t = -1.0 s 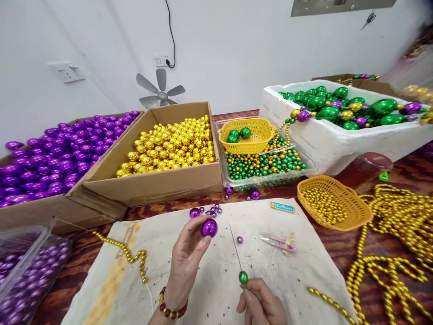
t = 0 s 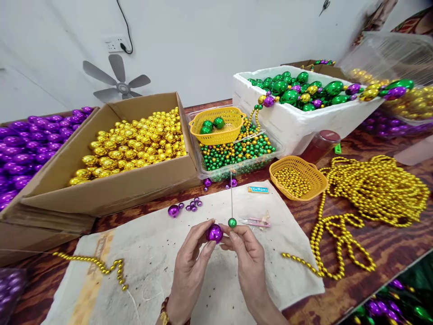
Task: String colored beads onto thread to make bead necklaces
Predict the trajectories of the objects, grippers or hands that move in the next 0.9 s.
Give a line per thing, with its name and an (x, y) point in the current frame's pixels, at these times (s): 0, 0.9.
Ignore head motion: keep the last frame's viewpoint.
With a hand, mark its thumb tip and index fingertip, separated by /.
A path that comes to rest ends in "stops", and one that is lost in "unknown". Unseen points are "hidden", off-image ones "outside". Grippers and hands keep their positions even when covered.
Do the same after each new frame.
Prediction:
long beading needle: (231, 199) (208, 244)
small green bead: (232, 223) (220, 266)
large purple bead: (215, 234) (185, 212)
left hand: (212, 243)/(213, 223) (177, 216)/(177, 202)
right hand: (234, 231)/(227, 232) (227, 274)/(220, 282)

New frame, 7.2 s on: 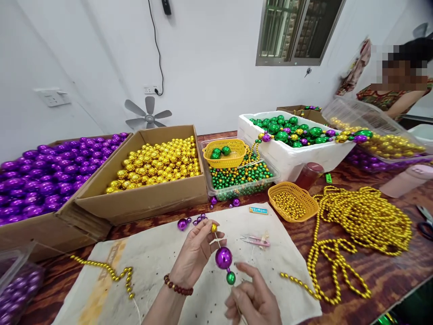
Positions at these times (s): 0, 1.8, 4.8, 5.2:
long beading needle: (221, 249) hidden (272, 222) (260, 232)
small green bead: (231, 278) (163, 309) hidden (104, 314)
large purple bead: (223, 258) (182, 294) hidden (116, 320)
small gold bead: (214, 227) hidden hidden (134, 316)
large green bead: hidden hidden (241, 227) (244, 267)
left hand: (214, 225)/(217, 226) (206, 278)/(205, 292) (246, 239)/(248, 213) (248, 284)/(239, 247)
right hand: (234, 282)/(234, 267) (303, 263)/(297, 262) (268, 244)/(263, 251) (252, 247)/(252, 251)

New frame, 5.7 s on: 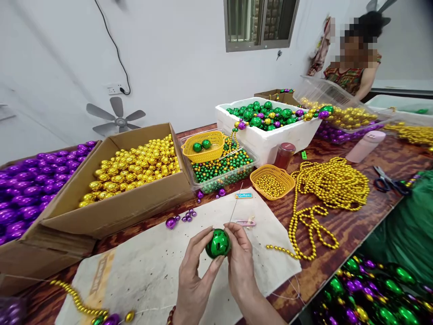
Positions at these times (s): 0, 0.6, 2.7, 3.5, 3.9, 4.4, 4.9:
long beading needle: (235, 206) (205, 255) hidden (224, 235) (214, 241) (207, 246) (206, 247)
large green bead: (217, 244) (174, 219) (200, 241) (229, 250) (222, 256) (217, 263) (217, 261)
small purple bead: (211, 234) (211, 234) hidden (213, 228) (196, 219) (190, 225) (188, 225)
left hand: (218, 257)/(213, 234) (167, 225)/(166, 208) (193, 250)/(187, 227) (217, 231)/(219, 227) (194, 219)/(200, 217) (188, 223)/(191, 221) (186, 223)/(191, 219)
right hand: (227, 229)/(228, 228) (220, 280)/(214, 283) (209, 267)/(206, 274) (234, 261)/(235, 271) (231, 269)/(232, 281) (225, 275)/(230, 288) (227, 271)/(231, 286)

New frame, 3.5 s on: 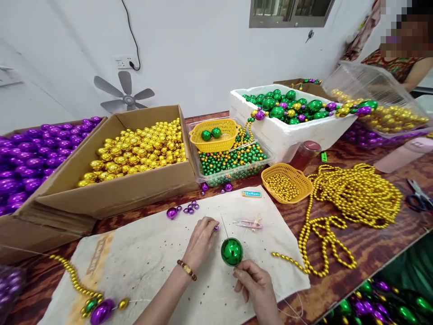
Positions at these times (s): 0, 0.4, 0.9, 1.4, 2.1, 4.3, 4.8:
long beading needle: (227, 235) (216, 241) (208, 247) (206, 247) hidden hidden hidden
large green bead: (231, 252) (223, 259) (216, 269) (215, 266) (210, 251) hidden hidden
small purple bead: (216, 227) (198, 217) (190, 224) (188, 222) (209, 232) hidden hidden
left hand: (220, 230)/(223, 226) (197, 216)/(203, 214) (189, 221)/(193, 218) (188, 220)/(193, 215) (208, 228)/(213, 228) (160, 153)/(162, 155) (167, 141)/(169, 141)
right hand: (236, 266)/(236, 276) (233, 276)/(232, 288) (227, 284)/(231, 297) (228, 279)/(231, 295) (213, 269)/(216, 280) unknown

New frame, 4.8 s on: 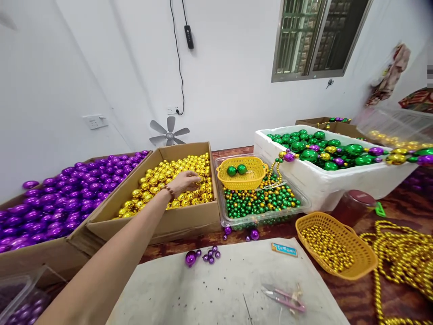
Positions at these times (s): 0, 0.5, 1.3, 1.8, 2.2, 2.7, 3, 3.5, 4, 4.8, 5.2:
long beading needle: hidden hidden outside outside outside outside outside outside (242, 277) hidden hidden
large gold bead: hidden (228, 271) (233, 283) (229, 277) (235, 284) (238, 295) (234, 290) (231, 288) (246, 303) hidden hidden
left hand: (202, 178)/(203, 177) (229, 281)/(228, 249) (233, 295)/(231, 269) (229, 284)/(225, 262) (235, 295)/(231, 269) (240, 308)/(235, 281) (236, 303)/(228, 276) (235, 298)/(227, 275) (251, 311)/(248, 291) (247, 212)/(250, 210) (252, 208)/(250, 204)

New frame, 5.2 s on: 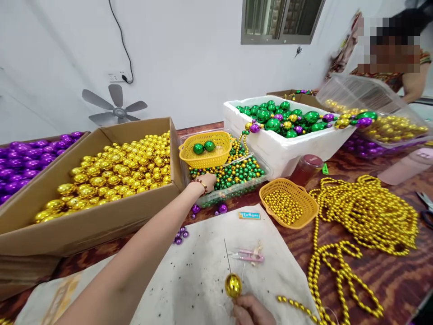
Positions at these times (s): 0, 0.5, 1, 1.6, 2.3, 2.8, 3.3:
long beading needle: hidden (228, 263) (211, 275) (204, 277) (204, 282) stops
large gold bead: hidden (232, 284) (220, 306) (214, 309) (214, 313) (211, 312) (211, 305)
small green bead: hidden hidden (190, 236) (185, 239) (188, 243) (188, 241) (188, 246)
left hand: (217, 186)/(216, 182) (216, 178)/(217, 176) (187, 233)/(196, 229) (184, 233)/(194, 237) (186, 240)/(188, 239) (184, 238)/(187, 241) (187, 245)/(188, 241)

